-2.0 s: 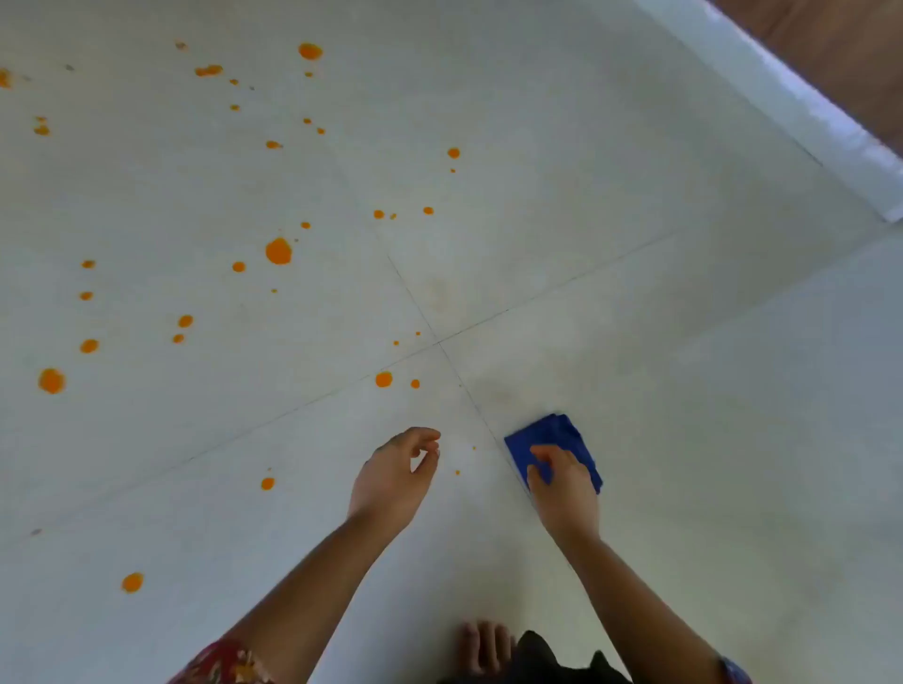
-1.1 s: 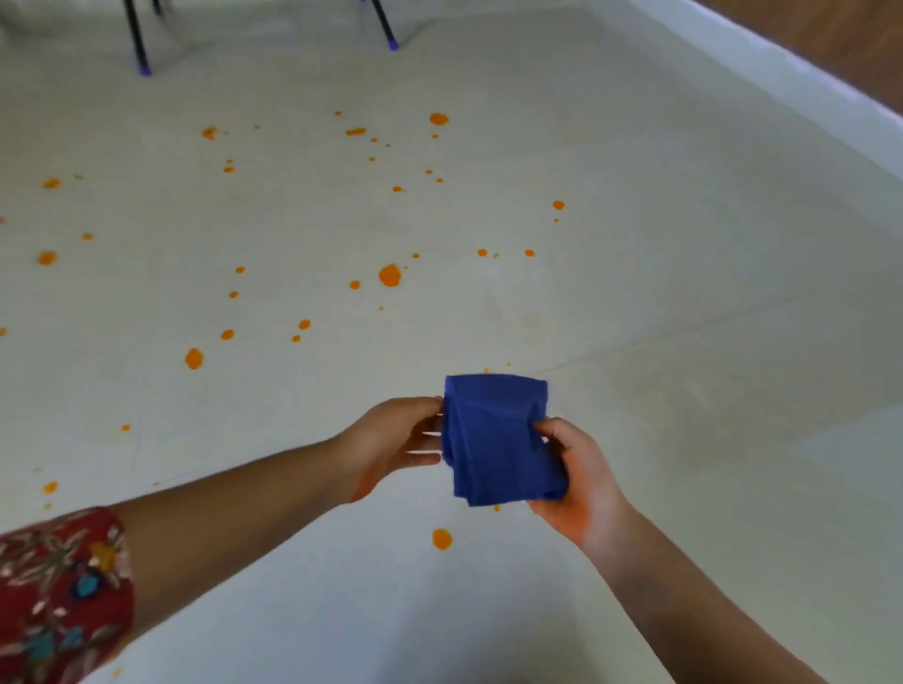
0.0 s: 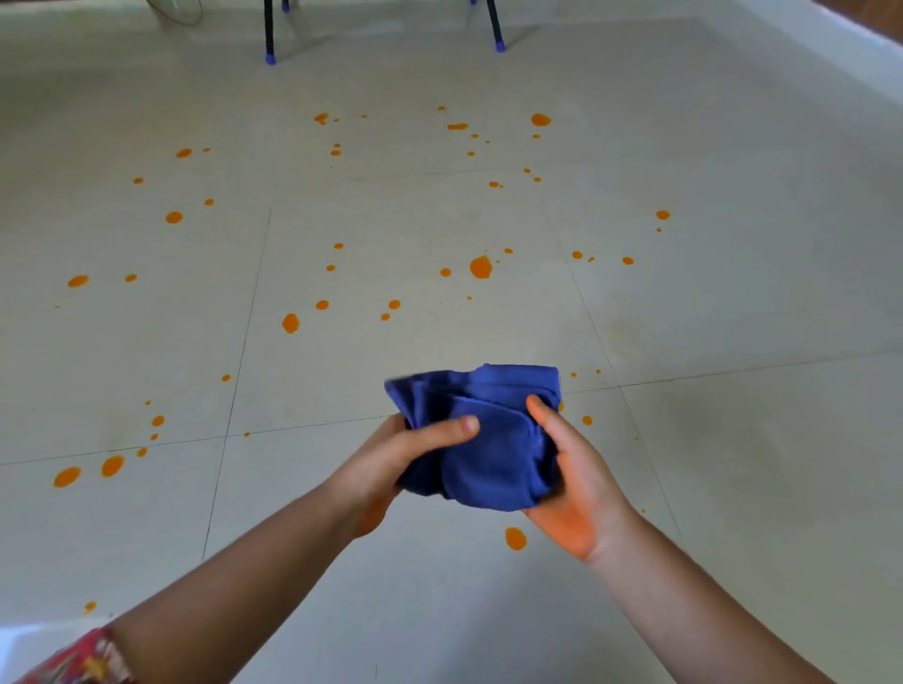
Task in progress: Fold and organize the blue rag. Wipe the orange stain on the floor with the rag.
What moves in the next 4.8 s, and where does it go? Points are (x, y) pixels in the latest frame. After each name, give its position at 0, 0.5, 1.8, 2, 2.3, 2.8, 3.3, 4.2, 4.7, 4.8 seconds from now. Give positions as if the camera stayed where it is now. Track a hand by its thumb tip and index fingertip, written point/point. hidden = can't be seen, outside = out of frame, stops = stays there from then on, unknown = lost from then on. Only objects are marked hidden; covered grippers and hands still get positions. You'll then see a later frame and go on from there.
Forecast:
blue cloth rag: (483, 437) (467, 445) (461, 390) (461, 429) (458, 378) (514, 411) (726, 437) (680, 515) (641, 498) (632, 547)
left hand: (476, 428)/(478, 412) (413, 379)/(426, 385) (387, 334)/(403, 332) (371, 354)/(383, 367) (372, 322)/(384, 305) (422, 376)/(422, 384) (626, 436)/(641, 432) (490, 533)/(479, 484) stops
right hand: (526, 399)/(485, 395) (516, 440)/(517, 411) (528, 359)/(505, 341) (528, 356)/(530, 340) (565, 330)/(547, 307) (597, 388)/(598, 384) (815, 491)/(804, 468) (660, 514)/(666, 477) (618, 501)/(612, 456) (595, 547)/(599, 501)

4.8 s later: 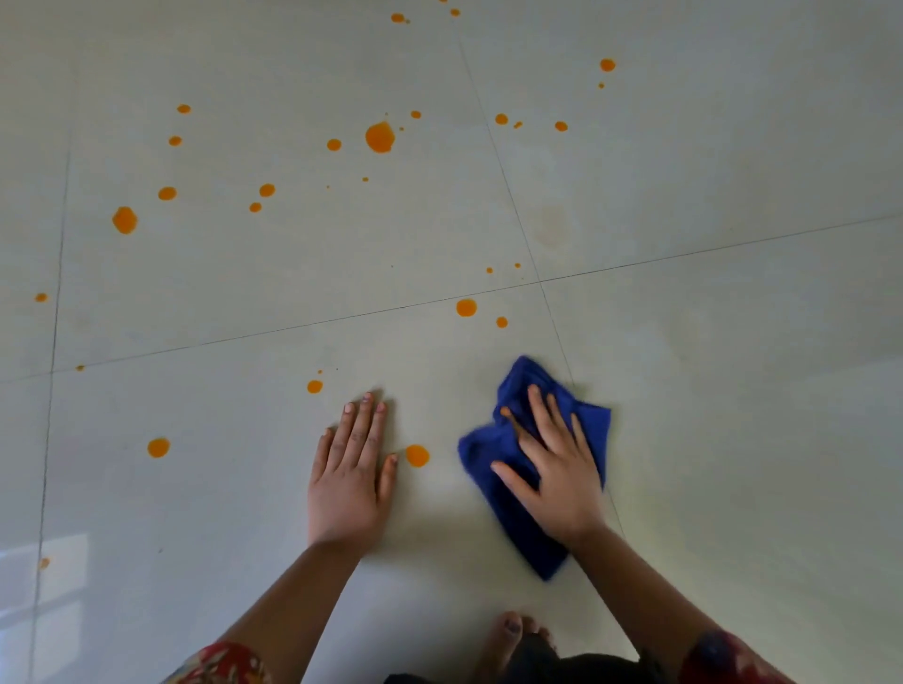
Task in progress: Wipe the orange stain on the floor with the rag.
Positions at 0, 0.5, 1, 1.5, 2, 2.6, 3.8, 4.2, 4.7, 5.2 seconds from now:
blue cloth rag: (539, 454) (542, 460) (507, 426) (432, 439) (398, 466) (360, 378) (193, 535) (180, 447) (134, 423) (91, 462)
left hand: (386, 453)/(375, 404) (376, 450)/(376, 405) (321, 465)/(313, 420) (319, 464)/(314, 419) (292, 468)/(277, 429) (218, 544)/(226, 475) (3, 627)/outside outside outside outside
right hand: (503, 456)/(511, 408) (522, 462)/(502, 417) (490, 427)/(472, 384) (413, 449)/(384, 411) (388, 477)/(344, 460) (340, 389)/(308, 363) (176, 565)/(130, 537) (158, 478)/(121, 445) (99, 453)/(75, 417) (57, 498)/(20, 466)

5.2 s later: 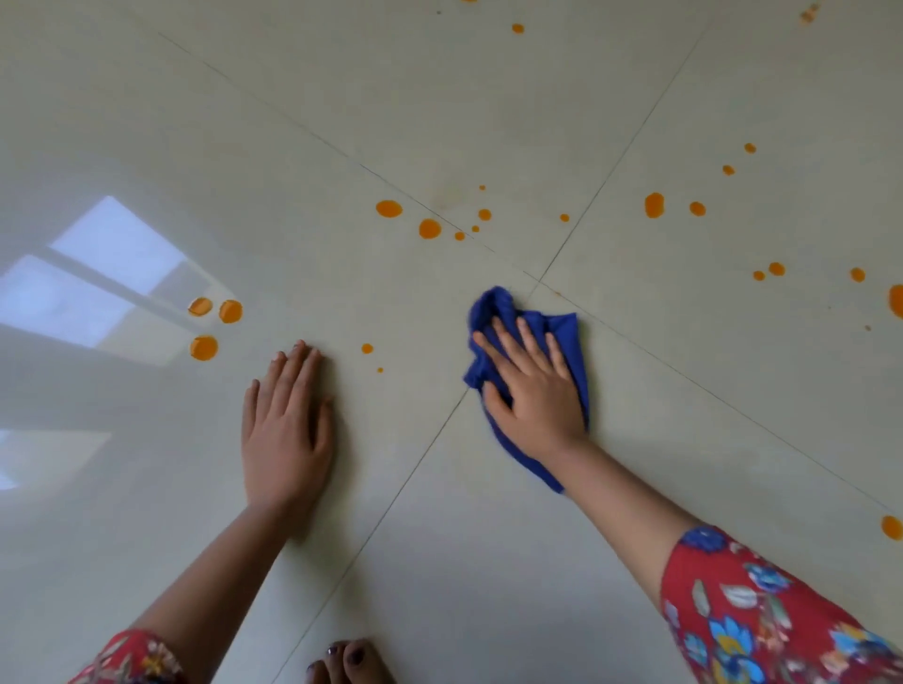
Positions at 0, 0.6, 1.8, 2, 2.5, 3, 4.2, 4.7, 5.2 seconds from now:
blue cloth rag: (529, 378) (408, 388) (324, 351) (216, 357) (209, 373) (188, 341) (383, 315) (430, 268) (430, 283)
left hand: (320, 402)/(308, 351) (298, 399)/(285, 357) (150, 418)/(125, 384) (153, 423)/(125, 387) (156, 427)/(112, 394) (152, 420)/(120, 391) (285, 261)/(271, 222) (305, 265)/(290, 224) (303, 265)/(288, 225)
right hand: (486, 381)/(479, 334) (378, 409)/(350, 363) (277, 368)/(267, 318) (184, 387)/(151, 353) (190, 412)/(144, 389) (154, 374)/(117, 345) (347, 316)/(344, 280) (392, 269)/(397, 232) (396, 287)/(394, 249)

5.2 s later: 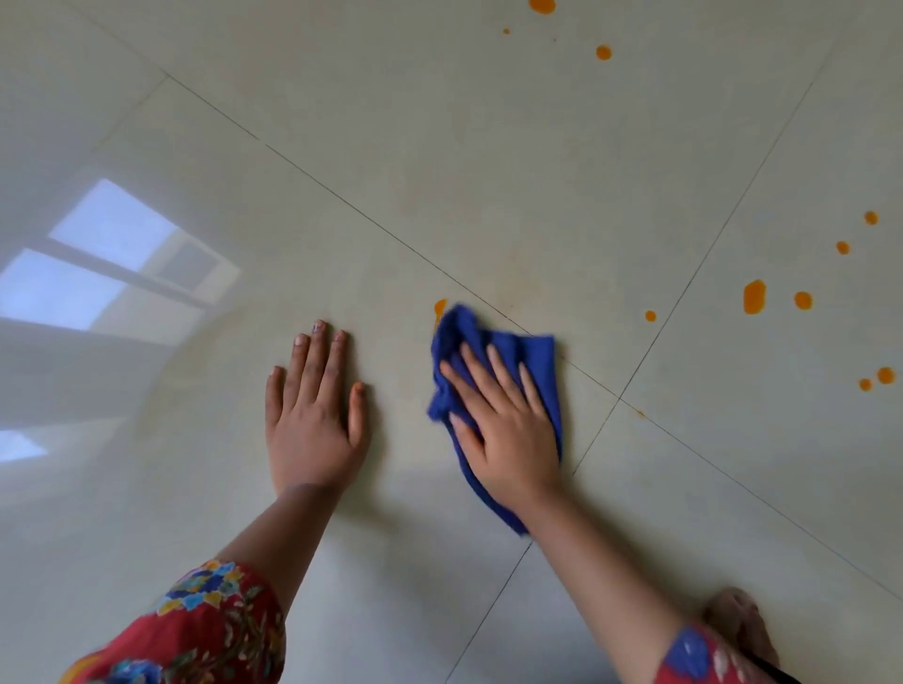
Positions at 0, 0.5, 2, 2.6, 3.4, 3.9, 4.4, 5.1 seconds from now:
blue cloth rag: (497, 405) (459, 408) (505, 296) (676, 332) (488, 453) (591, 474) (672, 460) (844, 533)
left hand: (353, 386)/(333, 332) (348, 386)/(333, 333) (362, 387)/(332, 330) (375, 391)/(365, 338) (373, 391)/(364, 340) (375, 394)/(366, 340) (584, 464)/(565, 406) (686, 508)/(661, 428)
right hand: (458, 407)/(455, 359) (418, 418)/(406, 371) (464, 301)/(463, 257) (636, 311)/(668, 289) (437, 462)/(436, 409) (559, 511)/(532, 448) (633, 471)/(622, 415) (802, 518)/(816, 476)

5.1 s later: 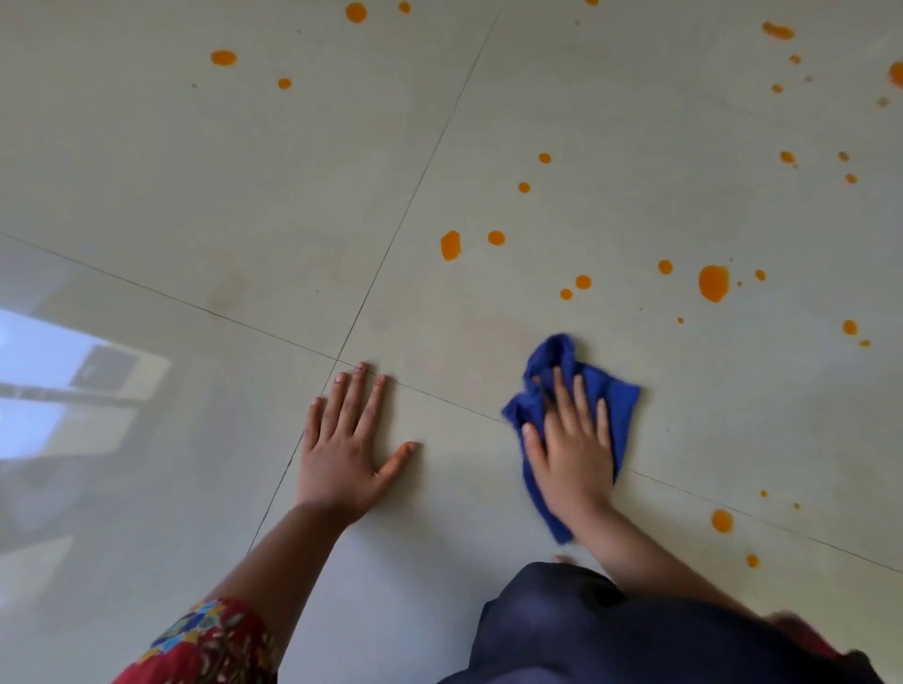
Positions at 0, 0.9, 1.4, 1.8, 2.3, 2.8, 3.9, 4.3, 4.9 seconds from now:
blue cloth rag: (569, 426) (643, 469) (736, 537) (789, 542) (829, 528) (824, 497) (760, 437) (776, 447) (620, 398)
left hand: (409, 440)/(378, 377) (567, 435)/(560, 372) (616, 440)/(638, 390) (622, 454)/(633, 396) (616, 456)/(628, 399) (616, 457)/(628, 400) (613, 458)/(623, 401) (610, 449)/(626, 400) (535, 386)/(566, 347)
right hand: (530, 423)/(543, 383) (599, 458)/(620, 418) (697, 512)/(725, 479) (745, 509)/(788, 482) (803, 501)/(831, 477) (788, 468)/(824, 449) (724, 421)/(746, 390) (736, 432)/(749, 396) (592, 404)/(580, 364)

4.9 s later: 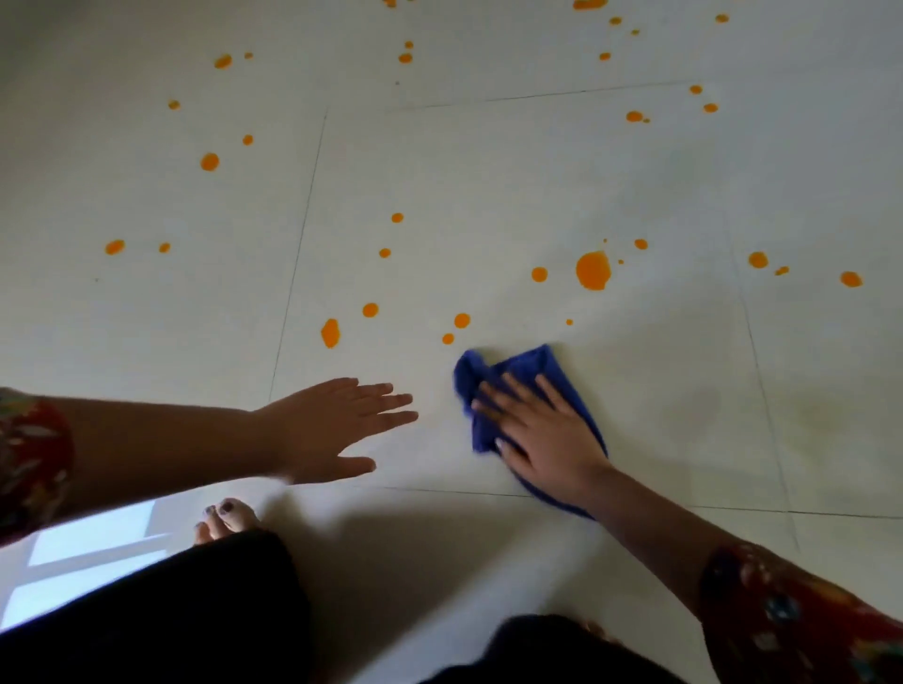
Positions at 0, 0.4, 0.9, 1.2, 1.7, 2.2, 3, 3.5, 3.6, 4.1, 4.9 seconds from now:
blue cloth rag: (529, 423) (511, 384) (447, 367) (398, 374) (382, 370) (379, 375) (352, 307) (372, 306) (352, 283) (343, 296) (464, 300)
left hand: (376, 466)/(421, 407) (346, 366)/(373, 316) (299, 327)/(305, 292) (298, 327)/(303, 292) (282, 319)/(292, 287) (253, 313)/(256, 281) (283, 318)/(284, 285) (291, 319)/(291, 287) (290, 320)/(291, 288) (293, 321)/(294, 290) (332, 309)/(349, 291)
right hand: (501, 439)/(481, 401) (487, 373)/(459, 345) (415, 368)/(437, 326) (377, 366)/(380, 336) (359, 386)/(339, 364) (357, 398)/(332, 383) (324, 312)/(316, 285) (348, 305)/(352, 274) (329, 284)/(322, 261) (322, 300)/(312, 270) (436, 289)/(451, 261)

